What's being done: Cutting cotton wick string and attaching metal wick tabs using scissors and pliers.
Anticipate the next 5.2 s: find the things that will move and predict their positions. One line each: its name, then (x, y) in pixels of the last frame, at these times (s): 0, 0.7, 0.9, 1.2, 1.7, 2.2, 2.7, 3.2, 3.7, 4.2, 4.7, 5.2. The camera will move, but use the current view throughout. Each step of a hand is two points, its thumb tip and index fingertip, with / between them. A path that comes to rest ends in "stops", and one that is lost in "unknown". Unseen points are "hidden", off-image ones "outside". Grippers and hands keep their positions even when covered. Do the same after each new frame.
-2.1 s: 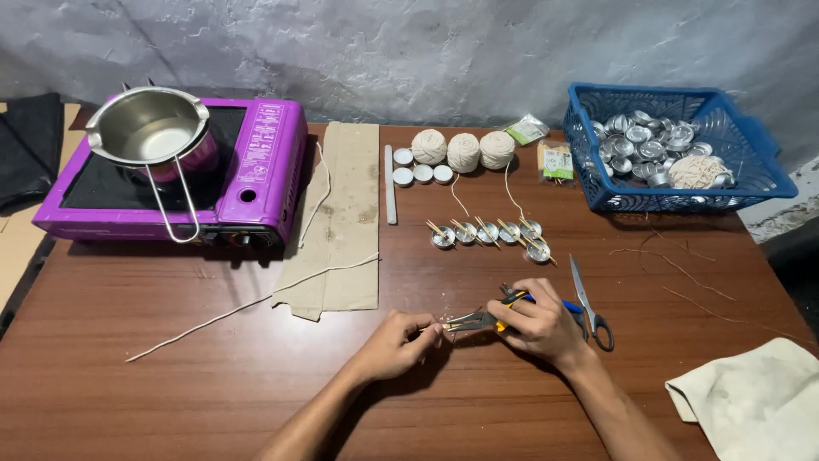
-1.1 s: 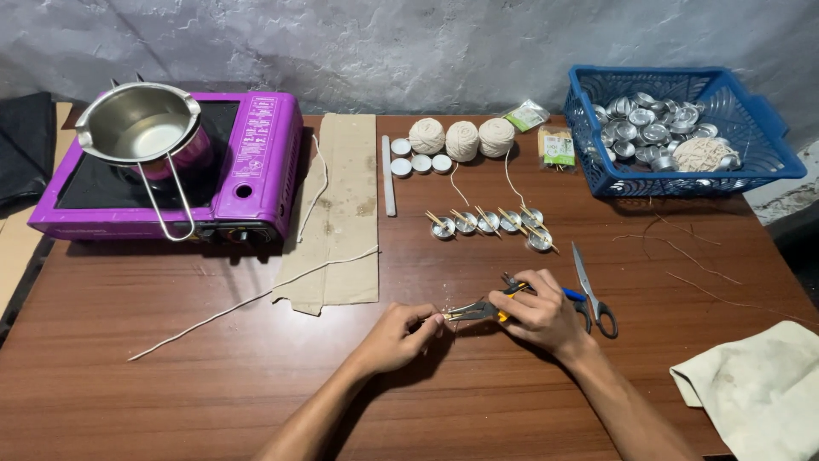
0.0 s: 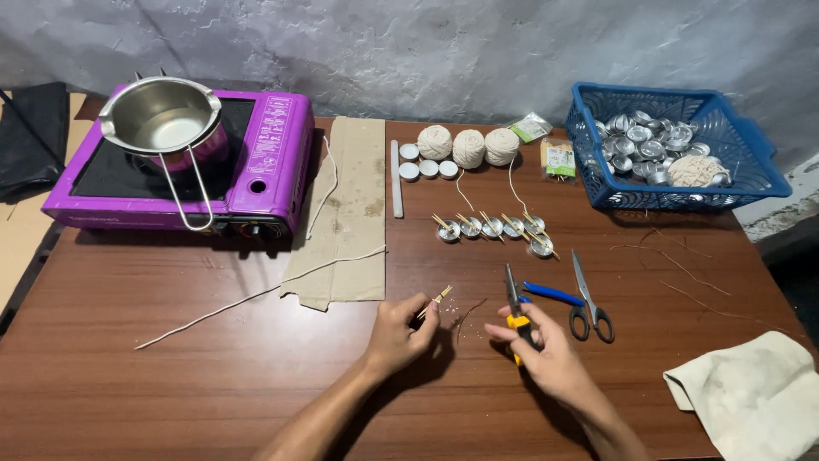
yellow and black needle-nose pliers: (518, 320) (481, 348) (477, 347) (473, 342) (470, 338) (468, 337) (467, 338) (476, 339) (478, 335) (477, 338) stops
left hand: (432, 305)/(421, 326) (432, 304)/(428, 326) (432, 306)/(434, 320) (435, 307)/(436, 322) (438, 308)/(437, 324) (437, 308)/(435, 328) (438, 308)/(435, 329) (443, 314)/(431, 337) (444, 313)/(443, 335) (442, 312)/(432, 337) (443, 315)/(450, 333) (445, 315)/(447, 336)
right hand: (501, 335)/(499, 316) (487, 375)/(480, 314) (483, 374)/(471, 318) (479, 369)/(467, 314) (475, 364)/(462, 309) (472, 362)/(461, 311) (470, 356)/(455, 324) (476, 356)/(478, 356) (481, 348)/(484, 360) (473, 345)/(474, 362) (478, 349)/(462, 356) (473, 348)/(462, 358)

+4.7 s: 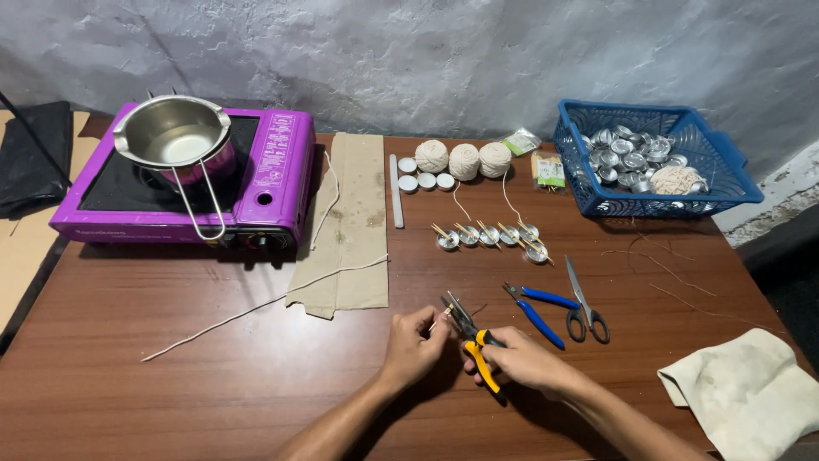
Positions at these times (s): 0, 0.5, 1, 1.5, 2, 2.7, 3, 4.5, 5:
yellow and black needle-nose pliers: (476, 343) (475, 343) (476, 343) (471, 343) (474, 343) (477, 344) (474, 342) (496, 294) (479, 292)
left hand: (445, 319)/(453, 337) (448, 318)/(450, 339) (449, 316)/(453, 337) (447, 317)/(436, 342) (450, 317)/(447, 340) (445, 318)/(443, 342) (445, 317)/(434, 339) (447, 320)/(438, 341) (446, 318)/(447, 336)
right hand: (480, 351)/(465, 359) (475, 350)/(465, 360) (484, 349)/(471, 363) (482, 353)/(469, 361) (484, 352)/(470, 361) (485, 348)/(474, 363) (484, 353)/(470, 362) (470, 310)/(475, 293) (456, 307)/(459, 294)

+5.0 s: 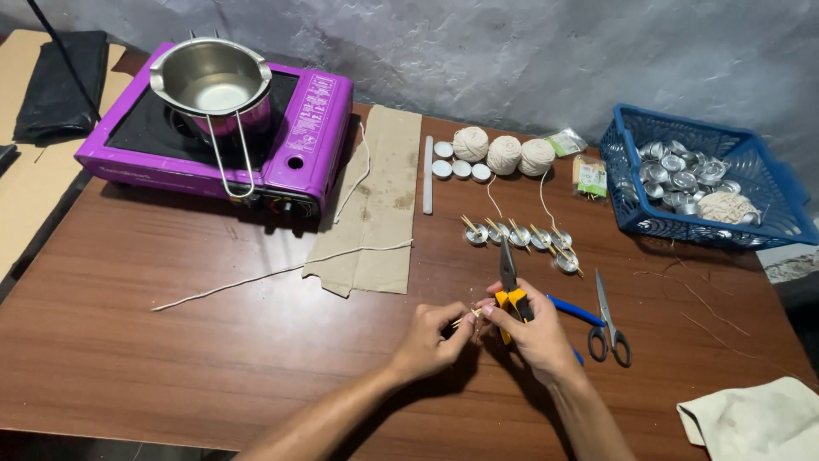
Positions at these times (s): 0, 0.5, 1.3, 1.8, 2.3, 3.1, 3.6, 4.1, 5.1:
yellow and black needle-nose pliers: (511, 296) (508, 298) (504, 340) (502, 339) (488, 336) (486, 333) (484, 333) (484, 334) (487, 342)
wooden stick wick holder: (468, 318) (471, 314) (448, 292) (447, 294) (451, 299) (450, 298) (449, 298) (453, 298) (458, 302)
left hand: (473, 317)/(472, 336) (473, 316)/(473, 332) (448, 295)/(445, 317) (447, 297)/(443, 319) (454, 300)/(444, 324) (453, 299)/(451, 323) (453, 299)/(447, 323) (456, 301)/(459, 318) (460, 303)/(463, 324)
right hand: (484, 307)/(488, 294) (487, 302)/(486, 295) (503, 349)/(512, 346) (505, 353)/(499, 357) (491, 345)/(482, 348) (488, 341)/(482, 347) (492, 346)/(485, 351) (481, 350)/(489, 358) (482, 361)/(486, 363)

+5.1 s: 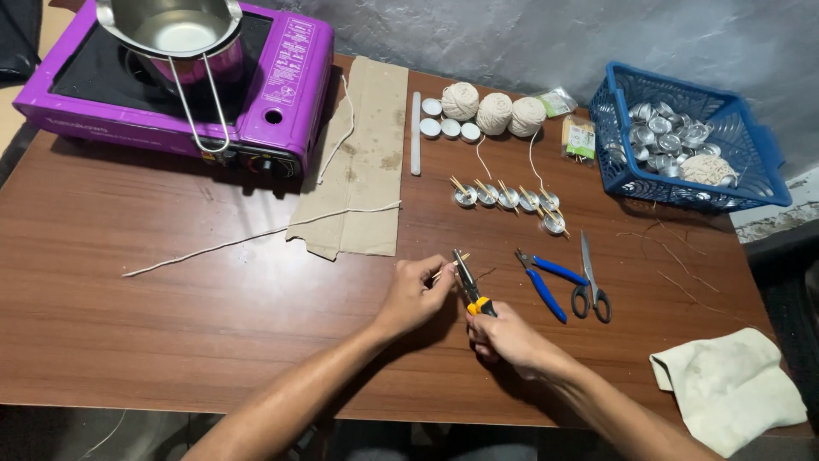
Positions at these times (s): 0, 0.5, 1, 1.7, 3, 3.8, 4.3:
yellow and black needle-nose pliers: (477, 305) (487, 309) (515, 265) (514, 261) (615, 240) stops
wooden stick wick holder: (450, 266) (451, 266) (472, 280) (468, 275) (459, 268) stops
left hand: (453, 267)/(456, 288) (454, 268)/(454, 288) (471, 278)/(469, 299) (466, 275)/(462, 296) (450, 269)/(434, 288) stops
right hand: (473, 323)/(478, 325) (494, 340)/(472, 328) (486, 282)/(493, 273) (489, 268)/(495, 270) (681, 164)/(675, 157) (636, 159)/(635, 164) (608, 203)/(607, 187)

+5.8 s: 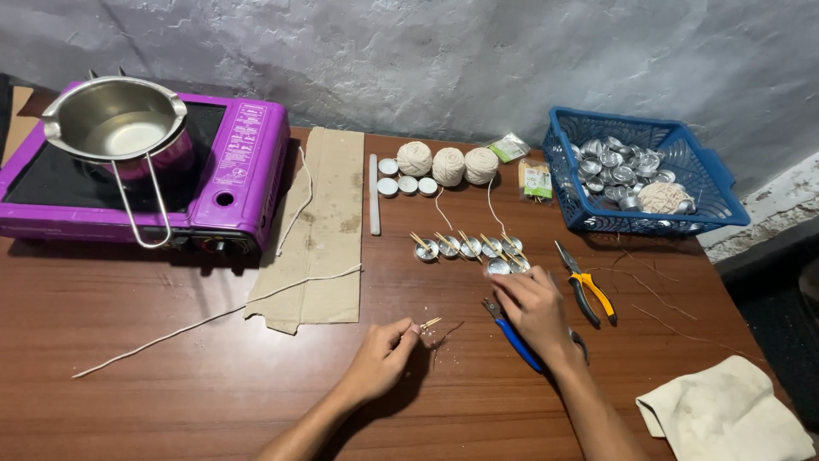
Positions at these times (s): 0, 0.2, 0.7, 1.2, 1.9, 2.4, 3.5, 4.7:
wooden stick wick holder: (425, 325) (427, 331) (434, 339) (470, 295) (500, 266) stops
left hand: (417, 327)/(401, 352) (422, 331)/(408, 356) (428, 340)/(440, 354) (420, 326)/(407, 350) (424, 329)/(408, 354) (425, 330)/(409, 354) (401, 338)/(415, 347) (444, 362)/(421, 301)
right hand: (495, 289)/(490, 275) (457, 330)/(454, 311) (444, 344)/(438, 331) (486, 306)/(483, 293) (514, 279)/(515, 271) (510, 281)/(512, 271) (519, 281)/(521, 277) (492, 314)/(492, 312)

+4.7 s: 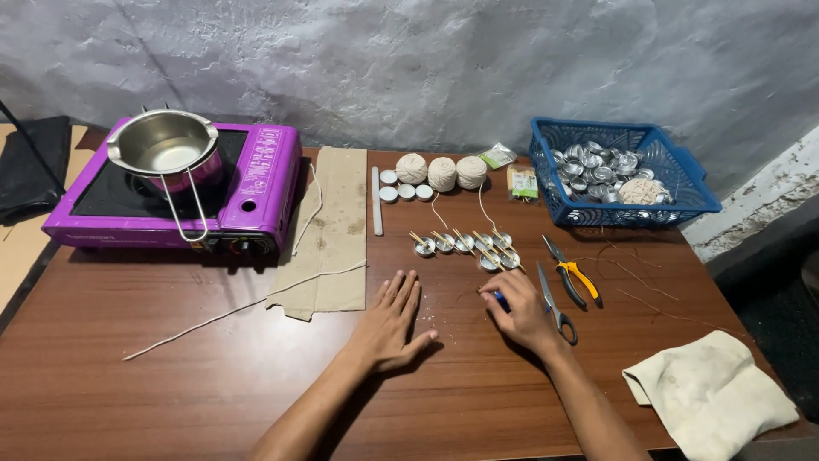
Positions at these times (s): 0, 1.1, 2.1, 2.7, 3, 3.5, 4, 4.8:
black-handled scissors: (553, 309) (553, 309) (547, 306) (554, 313) (583, 321) (586, 334) (444, 322) (443, 311)
long waxed cotton wick string: (246, 306) (246, 306) (246, 306) (247, 304) (260, 309) (294, 306) (294, 308) (312, 298)
left hand: (438, 336)/(419, 288) (406, 295)/(418, 279) (398, 289)/(397, 280) (346, 277)/(351, 273) (366, 279)/(365, 276) (399, 286)/(401, 285) (395, 279)/(398, 284) (410, 273)/(414, 276)
right hand: (482, 296)/(482, 295) (466, 312)/(470, 312) (554, 309)/(568, 315) (551, 331)/(570, 338) (584, 342)/(603, 349) (583, 374)/(569, 351) (432, 334)/(451, 340) (435, 328)/(453, 337)

